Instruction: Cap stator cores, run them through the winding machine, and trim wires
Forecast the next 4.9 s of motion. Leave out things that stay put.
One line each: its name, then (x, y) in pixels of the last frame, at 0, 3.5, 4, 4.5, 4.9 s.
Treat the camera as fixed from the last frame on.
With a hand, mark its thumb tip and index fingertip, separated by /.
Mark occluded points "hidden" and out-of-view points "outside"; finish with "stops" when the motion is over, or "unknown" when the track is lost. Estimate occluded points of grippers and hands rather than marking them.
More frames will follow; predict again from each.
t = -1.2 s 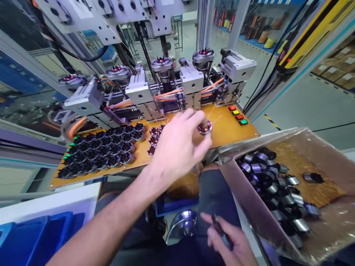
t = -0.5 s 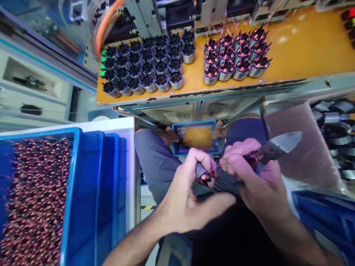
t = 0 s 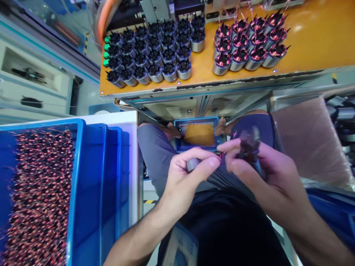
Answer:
blue-handled wire cutters: (250, 148) (281, 52) stops

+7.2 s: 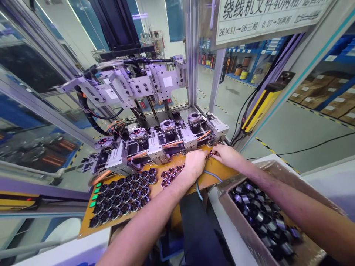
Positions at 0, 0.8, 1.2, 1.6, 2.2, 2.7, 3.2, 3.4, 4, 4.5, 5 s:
copper-wound stator: (137, 132) (137, 136) (143, 134) (134, 124) (220, 160) hidden hidden hidden hidden hidden hidden
copper-wound stator: (105, 141) (101, 146) (106, 144) (103, 142) (207, 165) hidden hidden hidden hidden hidden hidden
handful of unwound stator cores: hidden hidden hidden hidden hidden hidden hidden hidden hidden (288, 219) (329, 256)
left hand: (204, 158)/(205, 158) (102, 145)/(102, 142) (105, 146)/(106, 145) (98, 142)/(103, 142) (209, 166)/(209, 166) (212, 165)/(210, 154) (261, 222)/(263, 195) (260, 227)/(263, 196) (261, 224)/(268, 205) (262, 226)/(276, 210) (261, 225)/(280, 220)
right hand: (213, 155)/(213, 157) (142, 141)/(136, 135) (145, 141)/(143, 136) (135, 133)/(140, 130) (218, 162)/(216, 158) (232, 161)/(226, 148) (268, 224)/(266, 206) (266, 218)/(262, 204) (264, 215)/(266, 209) (278, 214)/(279, 212) (325, 233)/(304, 224)

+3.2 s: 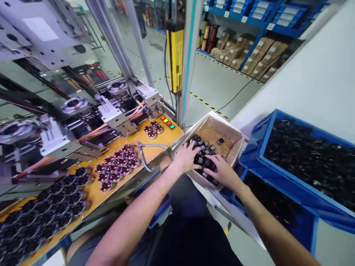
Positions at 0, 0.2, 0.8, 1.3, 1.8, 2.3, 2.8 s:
handful of unwound stator cores: hidden hidden hidden (216, 158) (233, 170) stops
left hand: (201, 169)/(201, 149) (201, 172)/(202, 149) (202, 170)/(206, 154) (203, 171)/(210, 155) (202, 171)/(214, 161) (207, 173)/(213, 159) (207, 170)/(212, 156)
right hand: (205, 168)/(204, 156) (205, 164)/(203, 155) (204, 163)/(205, 158) (210, 158)/(212, 156) (230, 158)/(223, 157) (228, 158)/(222, 157) (226, 164)/(223, 159)

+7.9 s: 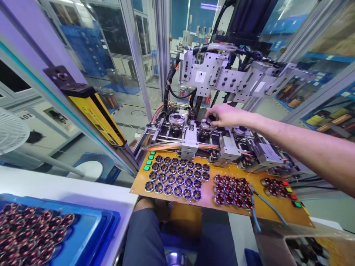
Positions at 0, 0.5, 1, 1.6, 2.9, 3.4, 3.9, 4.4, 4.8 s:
black-capped unwound stator core: hidden hidden hidden outside (179, 113) (178, 117) stops
right hand: (211, 124)/(205, 121) (212, 125)/(206, 121) (207, 164)/(190, 146) outside (177, 119)/(175, 114) (171, 127)/(173, 115) (215, 129)/(214, 114) (276, 144)/(271, 130) outside

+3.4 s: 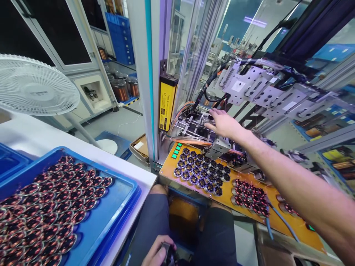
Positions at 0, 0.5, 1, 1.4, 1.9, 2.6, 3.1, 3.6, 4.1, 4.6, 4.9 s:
handful of unwound stator cores: hidden hidden outside outside outside outside (216, 263) outside outside (177, 241) (163, 245)
black-capped unwound stator core: hidden hidden hidden outside (235, 195) (233, 194) (233, 194) hidden hidden hidden hidden
black-capped unwound stator core: hidden hidden hidden hidden hidden (214, 250) (238, 235) (231, 195) (234, 192) hidden hidden
black-capped unwound stator core: hidden hidden hidden hidden hidden hidden hidden hidden outside (204, 167) (193, 154)
black-capped unwound stator core: hidden hidden hidden hidden hidden hidden hidden hidden hidden (180, 233) (167, 232)
black-capped unwound stator core: hidden hidden hidden hidden hidden hidden hidden hidden hidden (174, 248) (161, 254)
right hand: (203, 124)/(205, 113) (244, 135)/(245, 121) (304, 161)/(300, 147) outside (230, 196)/(233, 199) (227, 204)/(227, 193) (233, 242)/(233, 227) (229, 197)/(227, 190) outside/(221, 234) (204, 174)/(203, 165) (191, 158)/(190, 150)

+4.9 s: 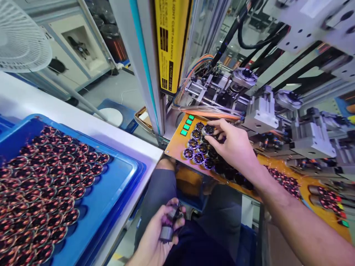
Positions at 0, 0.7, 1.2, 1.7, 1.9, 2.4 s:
black-capped unwound stator core: (173, 214) (182, 200) (206, 147) (203, 141) (201, 141) (198, 142)
black-capped unwound stator core: (166, 233) (171, 228) (180, 208) (170, 201) (177, 197) (200, 162)
left hand: (176, 205)/(175, 200) (175, 193)/(189, 195) (181, 200)/(179, 196) (182, 207)/(158, 186) (184, 208)/(161, 183) (195, 201)/(185, 182)
right hand: (206, 137)/(206, 126) (196, 171)/(194, 144) (210, 153)/(205, 147) (204, 145)/(199, 137) (205, 147)/(198, 135) (204, 169)/(198, 164)

